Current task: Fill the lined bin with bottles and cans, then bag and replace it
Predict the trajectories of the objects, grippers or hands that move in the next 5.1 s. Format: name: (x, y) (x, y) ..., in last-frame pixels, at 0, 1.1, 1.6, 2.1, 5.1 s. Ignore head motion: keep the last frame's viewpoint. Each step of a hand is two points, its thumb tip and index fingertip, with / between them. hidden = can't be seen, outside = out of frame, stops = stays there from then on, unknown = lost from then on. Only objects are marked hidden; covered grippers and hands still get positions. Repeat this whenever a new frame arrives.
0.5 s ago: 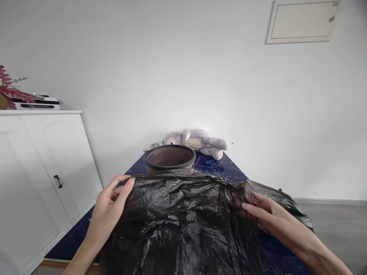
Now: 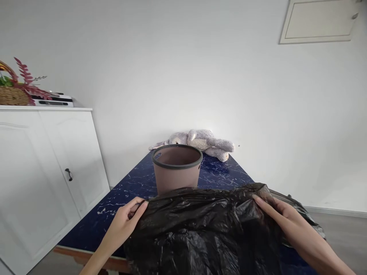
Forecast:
mauve plastic waste bin: (177, 173) (177, 173) (177, 173) (177, 173) (175, 180)
empty black bin liner: (204, 229) (195, 217) (209, 228) (193, 218) hidden
left hand: (149, 203)/(149, 211) outside/(254, 270) (194, 226)/(201, 217) (142, 189)/(144, 170) (187, 186)/(194, 156)
right hand: (252, 196)/(247, 201) (240, 198)/(229, 192) (241, 198)/(231, 196) (240, 204)/(242, 224) unknown

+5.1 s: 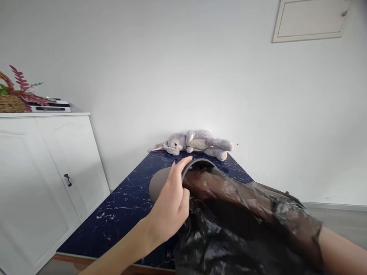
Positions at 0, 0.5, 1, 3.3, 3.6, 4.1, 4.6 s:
mauve plastic waste bin: (172, 182) (183, 181) (157, 173) (185, 214) stops
empty black bin liner: hidden hidden (202, 192) (229, 197) (222, 196) (194, 173) (190, 182)
left hand: (184, 188)/(190, 158) (178, 187)/(183, 156) (147, 170)/(147, 147) (172, 166)/(181, 175) (150, 163)/(164, 170) (147, 163)/(157, 157) (157, 191)/(153, 198)

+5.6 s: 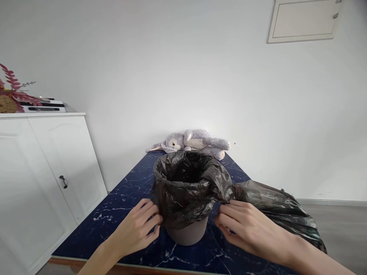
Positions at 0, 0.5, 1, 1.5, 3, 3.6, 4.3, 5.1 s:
mauve plastic waste bin: (187, 212) (187, 212) (187, 212) (185, 200) (226, 166) stops
empty black bin liner: (189, 187) (190, 188) (190, 191) (186, 183) (228, 154) stops
black bag of bottles and cans: (276, 209) (276, 209) (276, 209) (276, 209) (276, 209) (262, 213) (222, 208) (195, 206)
left hand: (158, 220)/(162, 224) (153, 222)/(154, 225) (156, 222)/(156, 222) (156, 222)/(156, 225) stops
right hand: (221, 221)/(224, 231) (217, 211)/(224, 222) (219, 237)/(222, 238) (189, 190)/(191, 182) (242, 173)/(257, 159) (286, 214)/(276, 192) (240, 225)/(244, 195) (213, 232)/(216, 194)

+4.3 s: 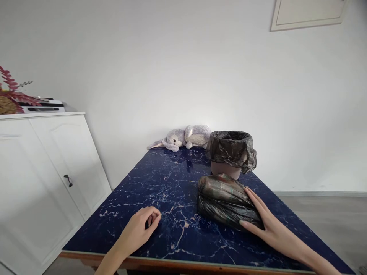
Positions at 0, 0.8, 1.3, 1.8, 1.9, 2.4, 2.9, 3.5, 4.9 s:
black bag of bottles and cans: (228, 202) (200, 201) (188, 200) (186, 192) (186, 191) (189, 192) (189, 194) (190, 197) (172, 199)
left hand: (161, 217)/(160, 222) (161, 217)/(161, 221) (192, 229)/(196, 227) (187, 212)/(194, 211) (185, 206)/(190, 207) (182, 183)/(184, 185) (196, 204)/(200, 198) (179, 177)/(180, 182) (155, 213)/(157, 214)
right hand: (243, 218)/(246, 189) (217, 225)/(219, 188) (223, 214)/(219, 205) (210, 217)/(213, 221) (208, 215)/(209, 216) (210, 201)/(212, 209) (218, 202)/(221, 210) (213, 219)/(216, 229) (197, 207)/(200, 189)

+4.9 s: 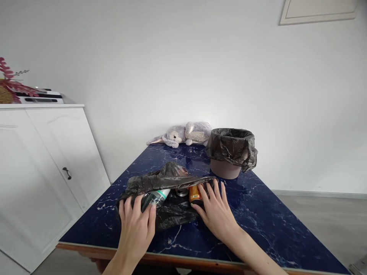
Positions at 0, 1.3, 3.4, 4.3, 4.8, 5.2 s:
black bag of bottles and cans: (169, 195) (175, 193) (174, 196) (178, 196) (171, 190) (172, 192)
clear water bottle with teal cap: (157, 199) (153, 205) (95, 166) (113, 173) (120, 176) (120, 176)
orange soda can: (195, 192) hidden hidden (210, 194) (197, 192) (197, 190)
left hand: (152, 208)/(154, 209) (156, 206)/(152, 202) (63, 157)/(60, 152) unknown
right hand: (194, 204)/(198, 185) (199, 210)/(191, 198) (203, 209)/(195, 198) (210, 207)/(209, 187) (206, 214)/(201, 196) (213, 207)/(206, 196)

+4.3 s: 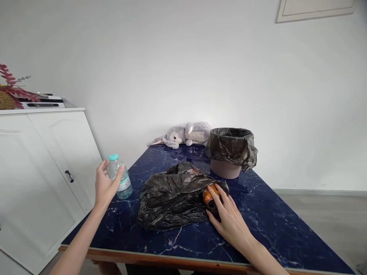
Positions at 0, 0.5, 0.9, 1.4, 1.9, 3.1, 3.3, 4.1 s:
black bag of bottles and cans: (178, 197) (171, 191) (172, 193) (187, 196) (187, 199) (195, 194) (196, 191) (197, 191)
clear water bottle with teal cap: (111, 175) (121, 178) stops
orange soda can: (210, 194) (197, 193) (198, 191) (141, 202) hidden (109, 198) stops
right hand: (210, 208)/(209, 187) (207, 214)/(201, 196) (213, 208)/(206, 197) (230, 214)/(230, 200) (234, 215)/(231, 201) (237, 212)/(236, 190) stops

